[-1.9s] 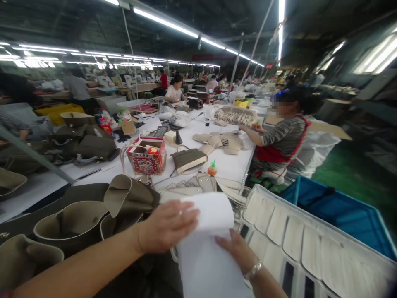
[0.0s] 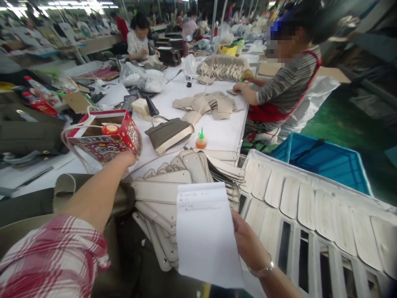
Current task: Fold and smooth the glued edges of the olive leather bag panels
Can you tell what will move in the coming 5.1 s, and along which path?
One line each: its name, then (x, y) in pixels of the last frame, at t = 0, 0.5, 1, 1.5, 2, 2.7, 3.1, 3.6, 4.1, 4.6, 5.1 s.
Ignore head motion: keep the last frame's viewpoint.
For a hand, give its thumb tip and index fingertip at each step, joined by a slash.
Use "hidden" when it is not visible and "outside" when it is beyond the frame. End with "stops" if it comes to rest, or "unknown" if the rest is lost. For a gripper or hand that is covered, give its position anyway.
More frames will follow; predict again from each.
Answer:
white paper notepad: (207, 234) (211, 240) (213, 237) (211, 237) (210, 239) (211, 238) (209, 241) (182, 232) (180, 233) (181, 232) (181, 230)
black pen: hidden (185, 244) (217, 236) (226, 235) (229, 233) (239, 232) (242, 235) (203, 221) (221, 218) (219, 225) (218, 224)
right hand: (218, 225)/(215, 210) (223, 232)/(218, 215) (225, 231)/(219, 213) (223, 230)/(219, 212) (223, 232)/(220, 213) (227, 227)/(220, 211) (227, 231)/(219, 215) (216, 226)/(205, 211) (213, 207)/(203, 195) (204, 212)/(204, 212) (203, 211)/(203, 212)

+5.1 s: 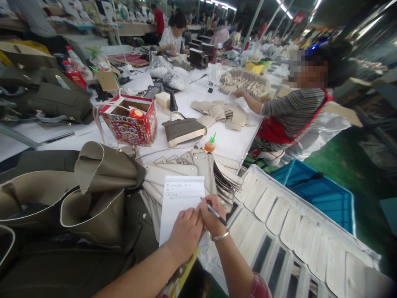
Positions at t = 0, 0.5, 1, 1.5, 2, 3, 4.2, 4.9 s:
white paper notepad: (184, 211) (184, 211) (184, 211) (184, 211) (184, 211) (182, 199) (154, 135) (154, 139)
black pen: (215, 213) (215, 213) (216, 212) (216, 212) (221, 221) (212, 219) (198, 194) (167, 156)
left hand: (203, 225)/(207, 214) (203, 224)/(207, 213) (203, 223)/(207, 213) (203, 224)/(207, 213) (169, 189)/(168, 179) (162, 184)/(167, 175) (152, 136)/(149, 131) (162, 145)/(158, 147)
right hand: (204, 201)/(204, 201) (205, 201)/(205, 202) (206, 201)/(206, 202) (207, 200)/(207, 201) (209, 206)/(208, 205) (206, 205)/(211, 207) (206, 196)/(207, 176) (194, 190)/(196, 168)

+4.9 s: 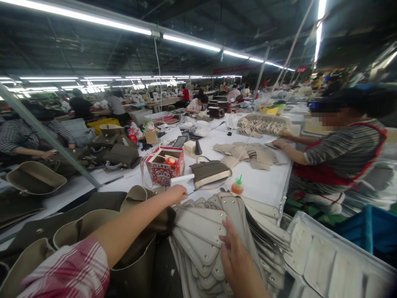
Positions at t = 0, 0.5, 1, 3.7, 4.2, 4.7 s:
left hand: (191, 191)/(188, 193) (179, 188)/(177, 184) unknown

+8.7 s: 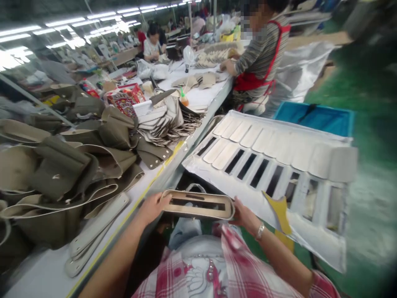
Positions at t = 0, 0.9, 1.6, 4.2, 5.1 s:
slotted wooden form: (198, 204) (192, 204) (197, 202) (188, 195) (188, 211)
olive leather bag shell: (198, 214) (192, 214) (196, 213) (188, 202) (187, 219)
cream base panel with olive divider: (223, 157) (223, 157) (223, 157) (224, 161) (195, 191)
left hand: (167, 199)/(165, 203) (161, 197)/(160, 206) (162, 195)/(160, 201) (184, 160)/(174, 139) (163, 187)/(165, 185)
right hand: (234, 197)/(224, 207) (228, 206)/(226, 212) (226, 203)/(225, 205) (229, 158)/(217, 150) (213, 205)/(203, 179)

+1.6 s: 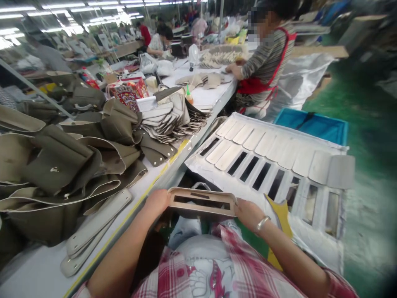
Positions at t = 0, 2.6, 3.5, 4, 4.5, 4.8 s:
slotted wooden form: (202, 202) (202, 194) (199, 211) hidden hidden hidden
olive leather bag shell: (201, 213) (202, 202) (198, 219) (190, 213) (190, 205) (197, 206)
cream base panel with olive divider: (229, 157) (235, 162) (203, 191) (194, 203) (190, 200) (198, 204)
left hand: (168, 194)/(164, 199) (197, 159)/(187, 136) (172, 186)/(173, 183) (172, 197)/(170, 190) (197, 210)/(201, 195) (206, 227)/(209, 197)
right hand: (233, 204)/(232, 206) (244, 159)/(230, 151) (222, 205)/(214, 179) (207, 216)/(198, 195) (202, 217)/(196, 194) (229, 199)/(222, 191)

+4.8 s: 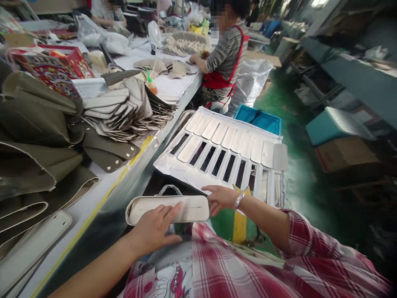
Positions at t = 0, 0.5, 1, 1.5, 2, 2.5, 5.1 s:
olive leather bag shell: (167, 215) (168, 215) (169, 214) (168, 214) (167, 211) (167, 211) (178, 210)
cream base panel with olive divider: (169, 209) (171, 209) (171, 209) (172, 209) (170, 207) (170, 206) (177, 203)
left hand: (179, 236)/(181, 202) (186, 232)/(197, 206) (180, 226)/(192, 211) (179, 226)/(196, 207) (177, 225)/(194, 208) (179, 222)/(194, 206) (166, 213)/(161, 188)
right hand: (202, 200)/(195, 191) (208, 202)/(200, 200) (208, 200)/(201, 198) (209, 206)/(202, 201) (210, 202)/(205, 207) (212, 199)/(203, 201) unknown

